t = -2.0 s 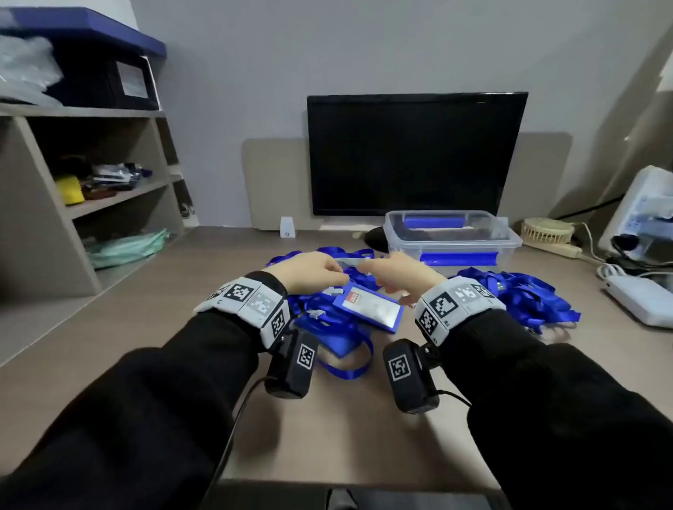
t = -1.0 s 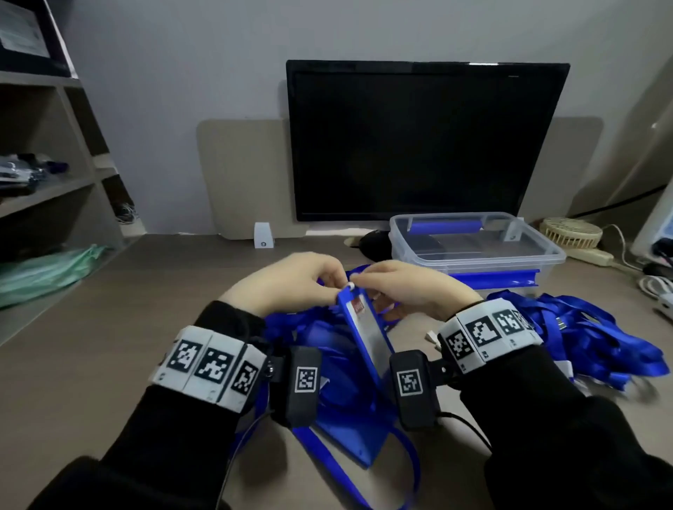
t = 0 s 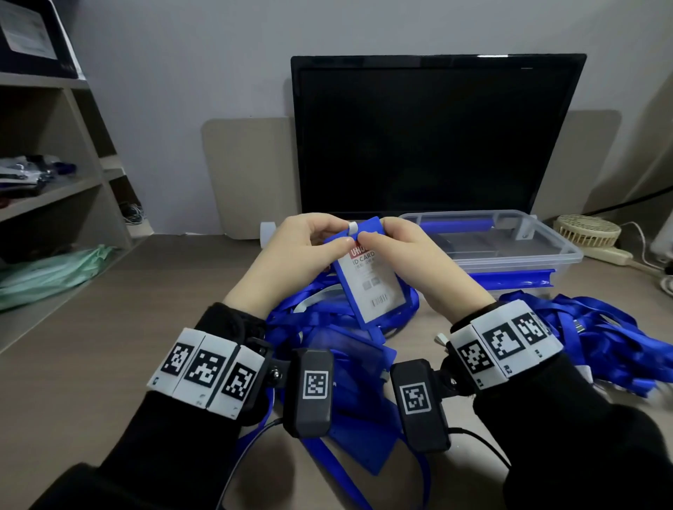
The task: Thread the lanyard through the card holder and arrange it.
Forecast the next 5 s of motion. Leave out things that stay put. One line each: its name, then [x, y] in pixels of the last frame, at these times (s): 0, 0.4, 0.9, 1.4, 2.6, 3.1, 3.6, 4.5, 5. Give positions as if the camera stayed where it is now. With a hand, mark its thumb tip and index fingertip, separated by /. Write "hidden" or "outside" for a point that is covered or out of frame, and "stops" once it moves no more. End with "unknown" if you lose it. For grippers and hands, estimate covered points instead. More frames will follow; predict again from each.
blue card holder with white ID card: [369, 277] [371, 279] [374, 238] [437, 194] [362, 244] [353, 264] [415, 182] [379, 219] [346, 270]
blue lanyard with white clip: [321, 284] [319, 285] [401, 308] [365, 250] [303, 255] [313, 295] [335, 245] [397, 296] [384, 322]
left hand: [354, 240]/[364, 232] [350, 224]/[354, 232] [364, 204]/[382, 217] [357, 274]/[355, 253] [286, 223]/[311, 234] [321, 235]/[331, 240] [320, 299]/[319, 271] [307, 175]/[324, 177] [325, 215]/[335, 214]
right hand: [358, 232]/[354, 239] [352, 230]/[347, 241] [378, 189]/[364, 204] [456, 153]/[444, 167] [356, 197]/[345, 214] [337, 218]/[329, 238] [437, 142]/[424, 157] [380, 169]/[367, 182] [332, 223]/[324, 229]

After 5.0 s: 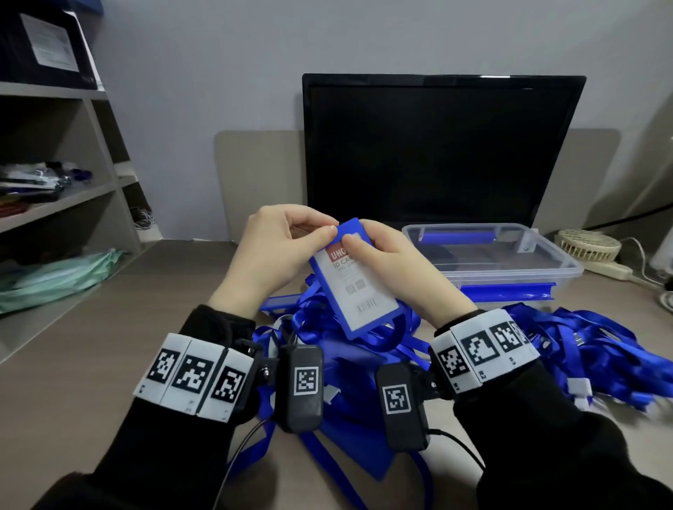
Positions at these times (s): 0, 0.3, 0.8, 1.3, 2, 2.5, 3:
blue card holder with white ID card: [353, 280] [362, 292] [389, 236] [435, 248] [553, 225] [556, 218] [506, 212]
blue lanyard with white clip: [389, 331] [325, 229] [409, 307] [426, 317] [473, 204] [488, 248] hidden
left hand: [334, 227]/[343, 225] [288, 193]/[294, 189] [353, 249]/[373, 223] [424, 277]/[389, 169] [455, 204]/[468, 202] [486, 285]/[501, 293] [469, 358]/[472, 354]
right hand: [340, 235]/[333, 240] [347, 250]/[342, 264] [393, 193]/[381, 197] [428, 199]/[413, 209] [569, 187]/[557, 195] [573, 176]/[562, 186] [523, 162]/[504, 174]

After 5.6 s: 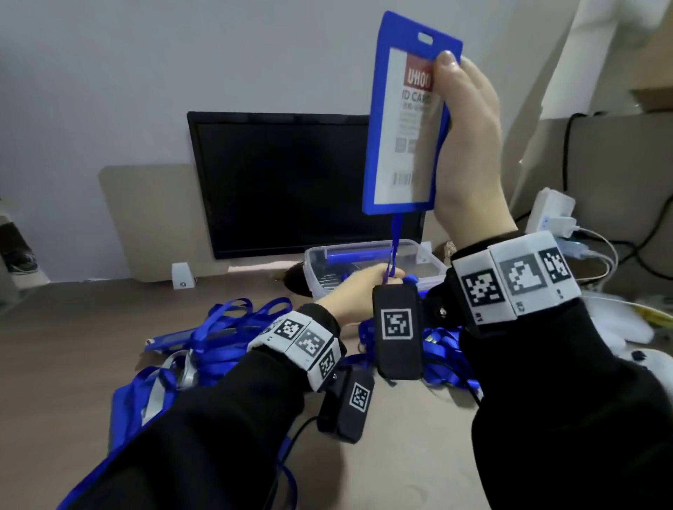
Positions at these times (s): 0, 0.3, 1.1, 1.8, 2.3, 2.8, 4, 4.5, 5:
blue card holder with white ID card: [408, 118] [418, 130] [289, 233] [265, 254] [272, 270] [264, 300] [256, 310] [262, 309] [269, 306]
blue lanyard with white clip: [395, 242] [362, 169] [222, 265] [236, 289] [234, 284] [215, 308] [192, 317] [196, 316] [199, 316]
left hand: [398, 283]/[398, 279] [389, 207]/[395, 224] [236, 278]/[225, 231] [237, 266]/[231, 248] [213, 265]/[210, 249] [208, 275]/[210, 267] [203, 277]/[213, 273] [213, 277]/[220, 279] [226, 273]/[237, 270]
right hand: [432, 67]/[417, 92] [443, 83]/[430, 108] [284, 193]/[279, 213] [262, 230]/[247, 246] [266, 234]/[258, 250] [247, 263]/[232, 266] [234, 273]/[221, 273] [235, 275]/[222, 280] [241, 271]/[228, 279]

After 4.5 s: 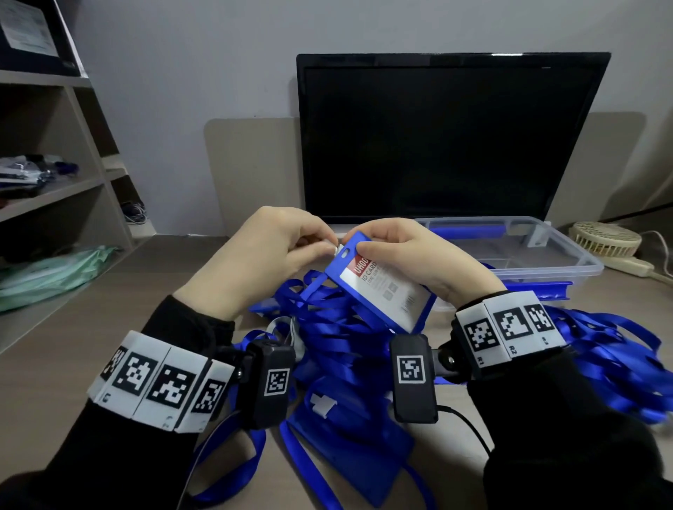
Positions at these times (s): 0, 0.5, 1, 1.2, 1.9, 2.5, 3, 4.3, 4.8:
blue card holder with white ID card: [382, 286] [394, 284] [339, 272] [325, 248] [168, 108] [118, 190] [150, 273] [123, 272] [131, 273]
blue lanyard with white clip: [313, 286] [318, 287] [336, 340] [330, 321] [198, 278] [70, 283] [88, 347] [58, 370] [41, 367]
left hand: [334, 244]/[340, 247] [352, 241]/[359, 239] [331, 208]/[340, 189] [307, 181]/[313, 168] [103, 87]/[96, 42] outside [5, 368]/[60, 322] outside/[34, 337] [215, 332]/[225, 318]
right hand: [354, 244]/[338, 248] [362, 240]/[346, 248] [348, 239]/[334, 233] [341, 232]/[341, 245] [179, 134]/[178, 146] [117, 211]/[99, 220] [149, 279]/[146, 281] [99, 258]/[126, 264] [216, 268]/[223, 280]

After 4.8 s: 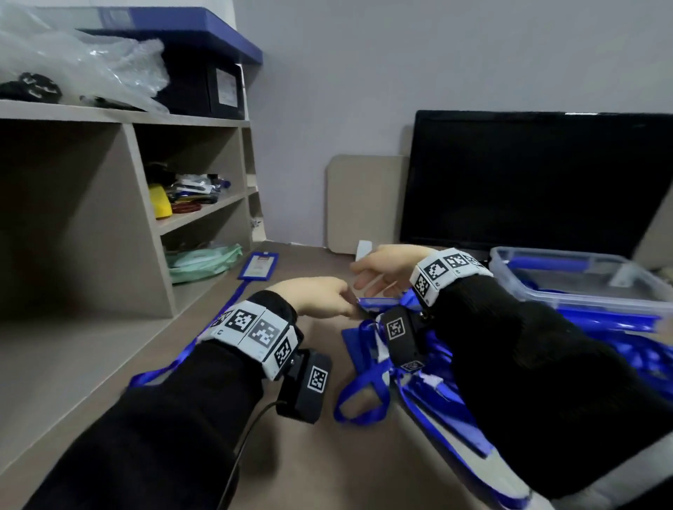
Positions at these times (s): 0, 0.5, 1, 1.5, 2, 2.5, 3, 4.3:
translucent blue card holder: [376, 304] [383, 306] [385, 299] [447, 257] [451, 283] [454, 280] [453, 283] [485, 276]
blue lanyard with white clip: hidden hidden hidden [431, 275] [456, 326] [462, 328] [445, 236] [455, 268]
left hand: [355, 311]/[354, 304] [385, 299]/[389, 307] [367, 299]/[373, 299] [429, 235]/[428, 214] [447, 233]/[451, 226] [444, 229]/[450, 222] [427, 222]/[435, 214] [456, 233]/[459, 235]
right hand: [348, 266]/[351, 276] [438, 273]/[430, 282] [438, 267]/[429, 273] [457, 232]/[460, 222] [452, 236]/[437, 243] [455, 237]/[438, 232] [451, 238]/[432, 232] [469, 226]/[454, 227]

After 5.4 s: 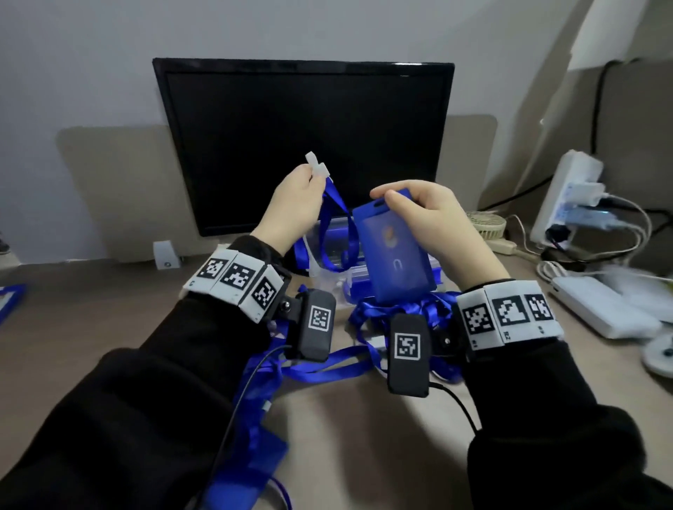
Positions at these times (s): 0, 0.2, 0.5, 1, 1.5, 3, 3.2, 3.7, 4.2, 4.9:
translucent blue card holder: [394, 250] [406, 241] [413, 236] [395, 236] [402, 235] [420, 176] [402, 212] [325, 244] [244, 216] [258, 221]
blue lanyard with white clip: [332, 219] [339, 209] [339, 256] [339, 256] [339, 256] [339, 256] [339, 256] hidden hidden hidden
blue lanyard with metal hook: hidden hidden hidden hidden hidden [361, 187] [333, 168] [238, 164] [178, 214] [187, 233]
left hand: [322, 168]/[326, 188] [333, 162]/[341, 172] [337, 210]/[336, 199] [349, 305]/[365, 315] [362, 252]/[385, 249] [369, 213]/[379, 222] [334, 163]/[351, 179] [262, 172]/[290, 179] [247, 275]/[245, 237] [155, 248]/[159, 258]
right hand: [387, 190]/[369, 192] [403, 181]/[387, 183] [409, 177]/[396, 177] [387, 172]/[374, 171] [400, 174]/[383, 181] [456, 114]/[438, 118] [417, 149]/[400, 161] [318, 181]/[317, 207] [256, 166]/[235, 180] [253, 208]/[231, 205]

